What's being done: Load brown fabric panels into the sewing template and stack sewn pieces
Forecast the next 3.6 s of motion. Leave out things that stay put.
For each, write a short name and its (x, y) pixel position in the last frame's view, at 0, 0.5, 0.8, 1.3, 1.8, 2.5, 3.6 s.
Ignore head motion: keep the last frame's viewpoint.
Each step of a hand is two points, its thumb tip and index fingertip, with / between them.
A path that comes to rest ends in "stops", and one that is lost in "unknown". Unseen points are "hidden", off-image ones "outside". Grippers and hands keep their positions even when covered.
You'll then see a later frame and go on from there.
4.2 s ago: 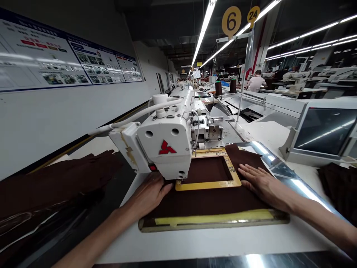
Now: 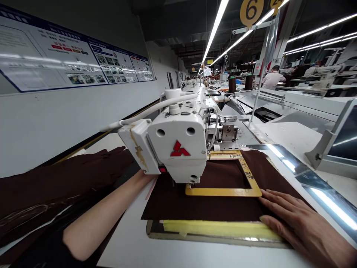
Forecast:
right hand: (265, 218)/(257, 198) (265, 216)/(257, 197) (270, 213)/(260, 197) (252, 164)/(248, 153) (248, 163)/(246, 153) (271, 221)/(258, 200) (272, 237)/(258, 209)

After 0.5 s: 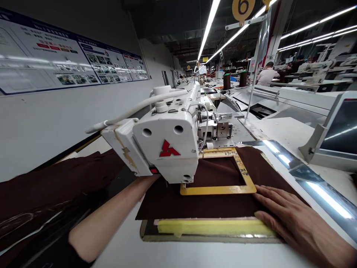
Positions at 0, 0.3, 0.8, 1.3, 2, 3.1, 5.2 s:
right hand: (259, 213)/(252, 194) (264, 210)/(254, 194) (247, 161)/(243, 151) (243, 160)/(241, 150) (266, 217)/(253, 197) (267, 234)/(253, 207) (270, 232)/(255, 210)

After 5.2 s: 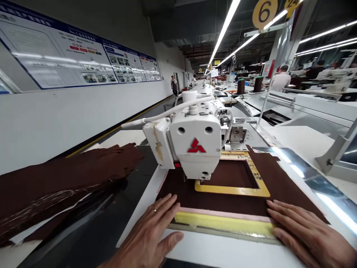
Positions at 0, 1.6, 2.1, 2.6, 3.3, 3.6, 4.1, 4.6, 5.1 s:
small brown fabric piece with white label: hidden hidden hidden (285, 236) (232, 254) (238, 245) (232, 237) (229, 238) (228, 237)
right hand: (281, 235)/(266, 212) outside outside (291, 213)/(294, 225) (222, 227)/(236, 239) (218, 214)/(225, 222) (214, 205)/(223, 214) (210, 194)/(227, 210) (209, 198)/(217, 212)

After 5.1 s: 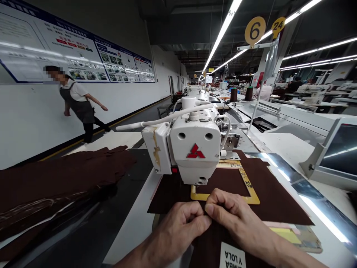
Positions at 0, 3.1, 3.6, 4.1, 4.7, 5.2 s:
small brown fabric piece with white label: (229, 244) (226, 175) (222, 176) (221, 176) (221, 176) (225, 178)
right hand: (208, 205)/(215, 219) (202, 172)/(201, 171) (199, 178)/(202, 172) (205, 174)/(206, 172) (203, 178)/(205, 171) (203, 189)/(200, 177)

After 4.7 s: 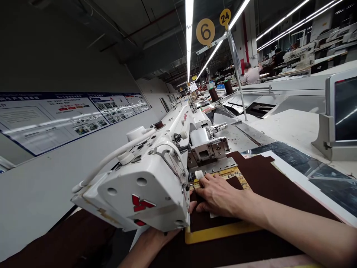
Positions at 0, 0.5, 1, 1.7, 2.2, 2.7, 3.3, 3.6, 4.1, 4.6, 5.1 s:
right hand: (197, 209)/(200, 197) (198, 228)/(194, 209) (198, 229)/(195, 207) (199, 229)/(195, 210) (199, 227)/(194, 210) (198, 228)/(193, 211) (198, 227)/(196, 212) (199, 228)/(194, 209) (199, 226)/(196, 208) (198, 224)/(194, 210) (196, 229)/(194, 207)

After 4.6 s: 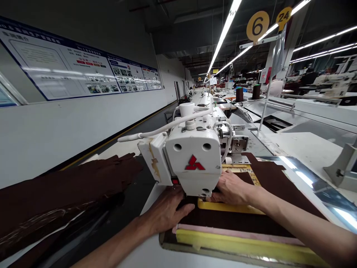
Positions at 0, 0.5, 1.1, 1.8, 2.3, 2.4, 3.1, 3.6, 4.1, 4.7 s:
small brown fabric piece with white label: (231, 185) (231, 186) (235, 200) (237, 217) (238, 226) (238, 226) (240, 225) (242, 221) (239, 218) (239, 216)
left hand: (191, 206)/(199, 189) (191, 207)/(200, 189) (189, 221)/(194, 198) (183, 243)/(195, 216) unknown
right hand: (209, 197)/(205, 186) (207, 200)/(205, 184) (207, 216)/(208, 198) (208, 240)/(204, 207) (210, 250)/(203, 214) (210, 250)/(203, 216) (244, 234)/(237, 208) (277, 201)/(265, 197) (266, 202)/(265, 204) (268, 197)/(266, 197)

